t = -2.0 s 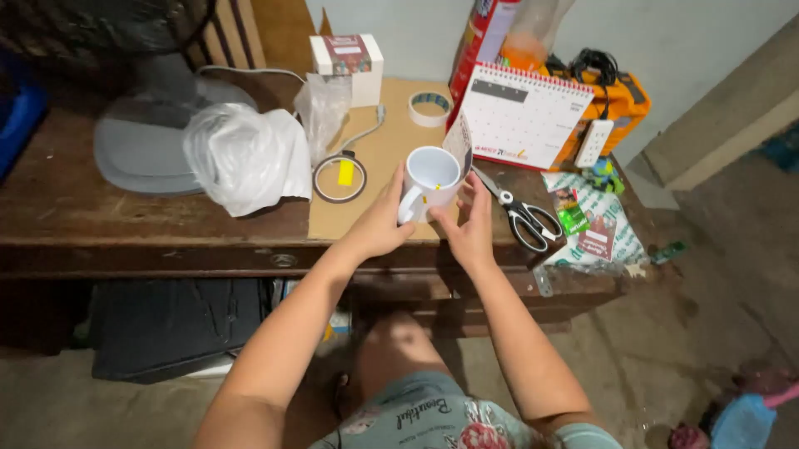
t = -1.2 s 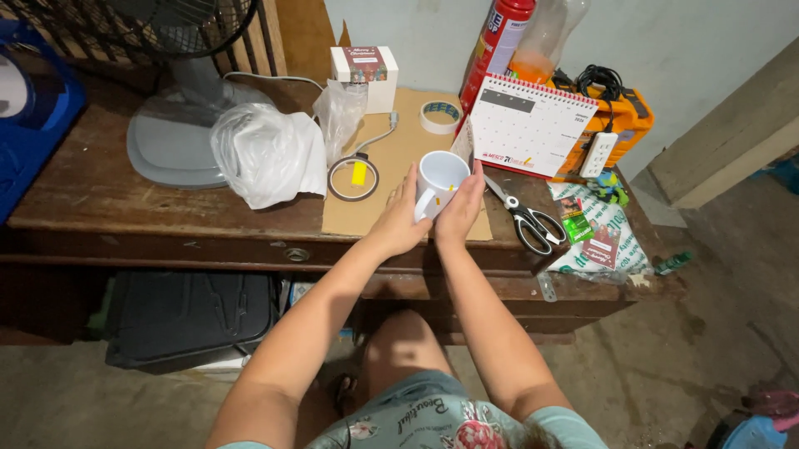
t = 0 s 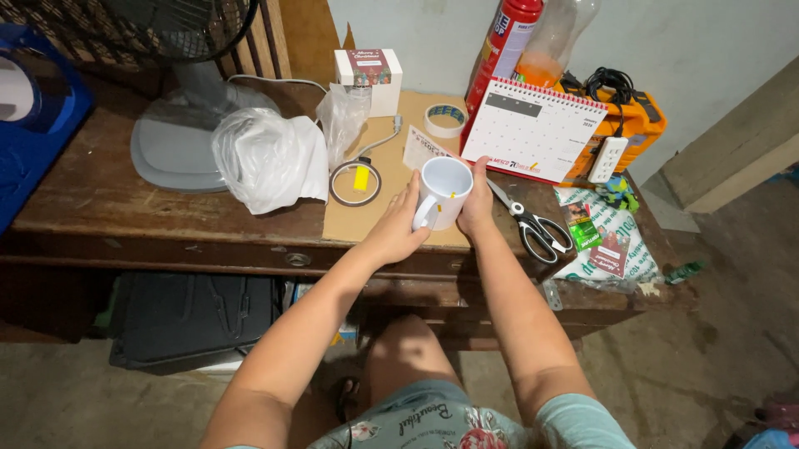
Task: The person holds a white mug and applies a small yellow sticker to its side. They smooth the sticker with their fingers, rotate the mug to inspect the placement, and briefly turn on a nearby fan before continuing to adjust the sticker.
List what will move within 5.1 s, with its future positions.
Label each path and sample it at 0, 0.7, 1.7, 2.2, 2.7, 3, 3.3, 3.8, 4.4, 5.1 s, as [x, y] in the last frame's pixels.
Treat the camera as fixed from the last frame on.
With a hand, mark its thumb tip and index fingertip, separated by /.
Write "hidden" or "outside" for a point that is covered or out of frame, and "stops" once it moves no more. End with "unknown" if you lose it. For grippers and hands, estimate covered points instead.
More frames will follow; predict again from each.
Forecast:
white mug with paper wrap: [443, 191] [441, 194] [440, 193] [446, 191] [445, 194] [444, 196] [444, 196] [443, 193] [440, 194] [430, 211]
left hand: [426, 230]/[417, 170] [440, 228]/[402, 178] [442, 232]/[416, 199] [422, 207]/[424, 203] [424, 196]/[423, 172] [431, 208]/[424, 169] [431, 225]/[423, 172] [432, 228]/[423, 167] [435, 237]/[431, 166] [456, 218]/[437, 186]
right hand: [482, 151]/[447, 148] [481, 154]/[439, 166] [479, 165]/[445, 165] [492, 156]/[452, 160] [493, 165]/[453, 159] [491, 166]/[451, 163] [486, 164]/[452, 170] [423, 208]/[473, 171] [423, 213]/[467, 189] [441, 209]/[452, 206]

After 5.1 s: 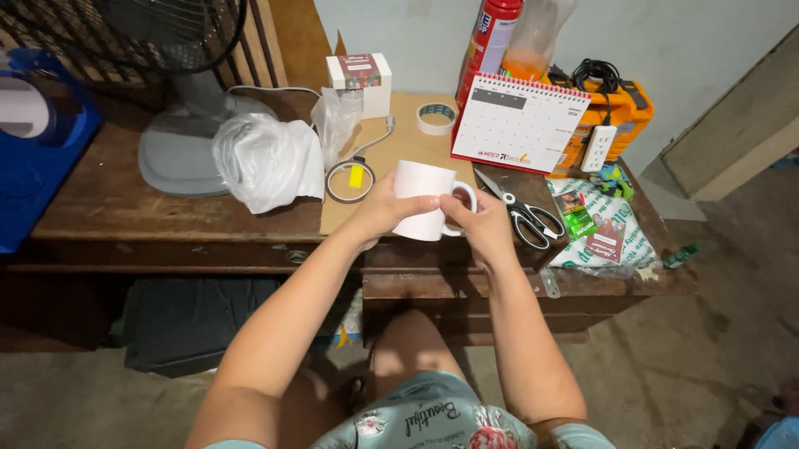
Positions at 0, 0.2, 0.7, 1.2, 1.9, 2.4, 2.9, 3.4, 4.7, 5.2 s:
white mug with paper wrap: [424, 200] [423, 201] [418, 206] [402, 204] [354, 215] [362, 221] [361, 235] [390, 241] [392, 238] [365, 257]
small yellow tape strip: hidden hidden hidden hidden [365, 165] [374, 173] [376, 197] hidden [419, 212] [373, 229]
left hand: [448, 203]/[430, 175] [452, 206]/[425, 178] [445, 211]/[422, 179] [415, 203]/[405, 171] [305, 206]/[398, 171] [306, 212]/[407, 174] [311, 226]/[405, 193] [396, 274]/[400, 184] [401, 274]/[401, 187] [336, 281]/[393, 205]
right hand: [436, 197]/[446, 195] [438, 197]/[447, 198] [433, 205]/[444, 194] [436, 218]/[436, 203] [392, 261]/[374, 257] [398, 272]/[365, 272] [390, 295]/[366, 287] [447, 278]/[422, 256] [391, 273]/[422, 254] [336, 339]/[366, 297]

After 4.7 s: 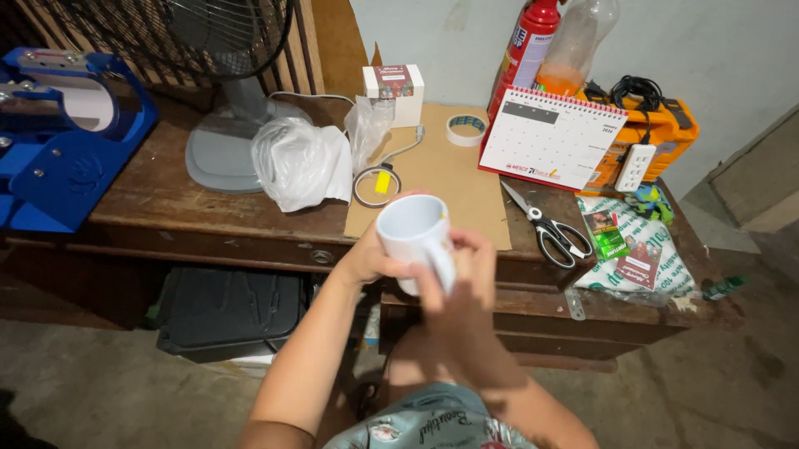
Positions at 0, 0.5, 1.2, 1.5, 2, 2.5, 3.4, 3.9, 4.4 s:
white mug with paper wrap: [416, 241] [389, 255] [446, 236] [439, 203] [434, 193] [433, 188] [441, 186] [439, 187] [434, 189]
small yellow tape strip: [444, 217] [398, 230] hidden hidden hidden hidden hidden hidden hidden
left hand: [422, 276]/[428, 192] [359, 276]/[419, 208] [471, 267]/[428, 184] [448, 234]/[437, 151] [433, 223]/[433, 150] [448, 223]/[419, 169] [435, 181]/[441, 155] [452, 189]/[445, 158] [445, 216]/[426, 161]
right hand: [413, 275]/[444, 258] [354, 331]/[386, 294] [467, 238]/[472, 239] [462, 212]/[464, 196] [444, 213]/[460, 213] [442, 208]/[465, 214] [450, 185]/[465, 194] [447, 183]/[462, 194] [441, 204]/[462, 207]

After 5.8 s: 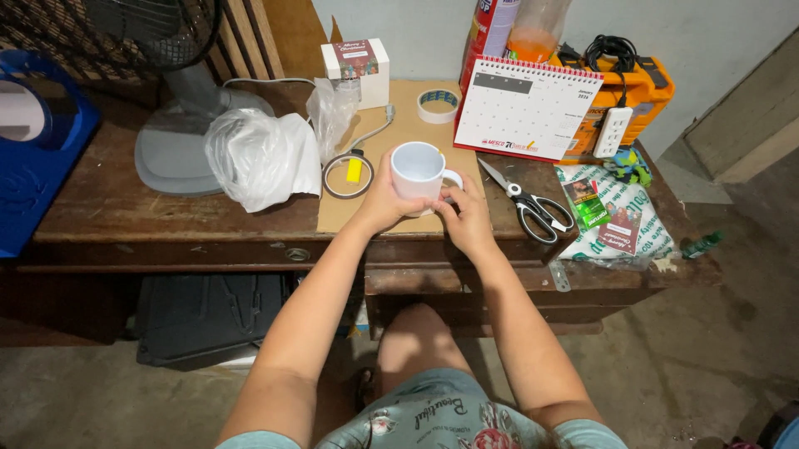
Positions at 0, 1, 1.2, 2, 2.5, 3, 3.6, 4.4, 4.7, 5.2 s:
left hand: [433, 206]/[404, 147] [438, 203]/[405, 147] [439, 200]/[406, 147] [436, 199]/[396, 151] [432, 220]/[401, 153] [432, 150]/[436, 149] [442, 156]/[439, 155] [445, 154]/[441, 152] [447, 144]/[444, 145] [424, 164]/[418, 162]
right hand: [431, 200]/[437, 199] [428, 198]/[454, 198] [432, 194]/[467, 174] [419, 194]/[446, 189] [423, 189]/[449, 190] [422, 192]/[448, 191] [419, 192]/[444, 193] [419, 191]/[444, 192] stops

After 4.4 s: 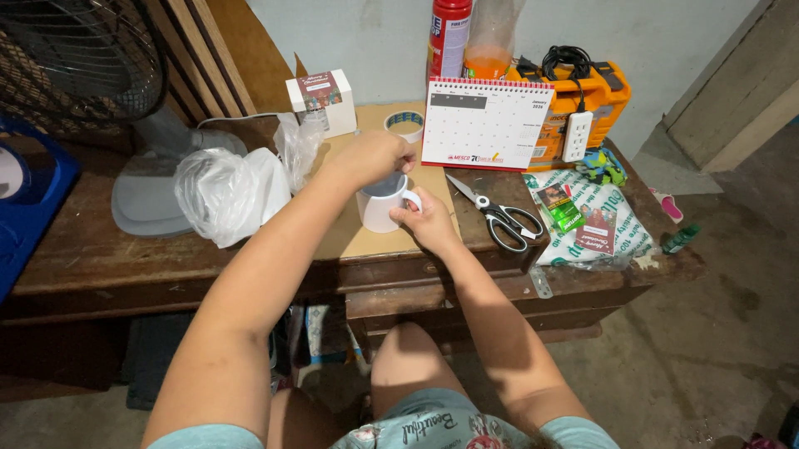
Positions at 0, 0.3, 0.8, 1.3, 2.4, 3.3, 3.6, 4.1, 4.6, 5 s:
left hand: [409, 173]/[406, 172] [410, 163]/[408, 165] [386, 186]/[380, 184] [396, 222]/[385, 199] [397, 219]/[392, 216] [397, 220]/[394, 217] [393, 216]/[392, 212] [395, 216]/[394, 211] stops
right hand: [389, 212]/[413, 210] [388, 213]/[412, 211] [384, 215]/[408, 213] [394, 209]/[409, 211] [416, 223]/[411, 229] [411, 222]/[411, 215] [405, 224]/[407, 216] [407, 219]/[405, 215] stops

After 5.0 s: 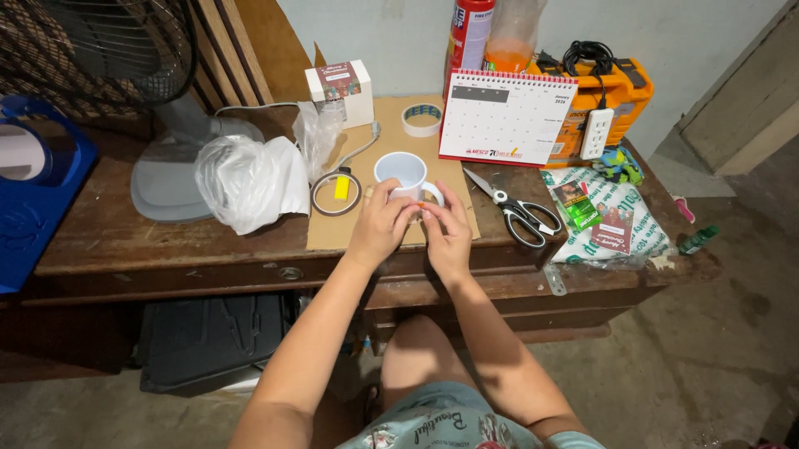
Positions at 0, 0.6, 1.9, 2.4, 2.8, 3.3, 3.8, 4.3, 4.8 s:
right hand: [427, 212]/[420, 201] [418, 214]/[422, 200] [420, 207]/[422, 204] [418, 204]/[421, 202] [417, 202]/[421, 201] [417, 201]/[420, 201] stops

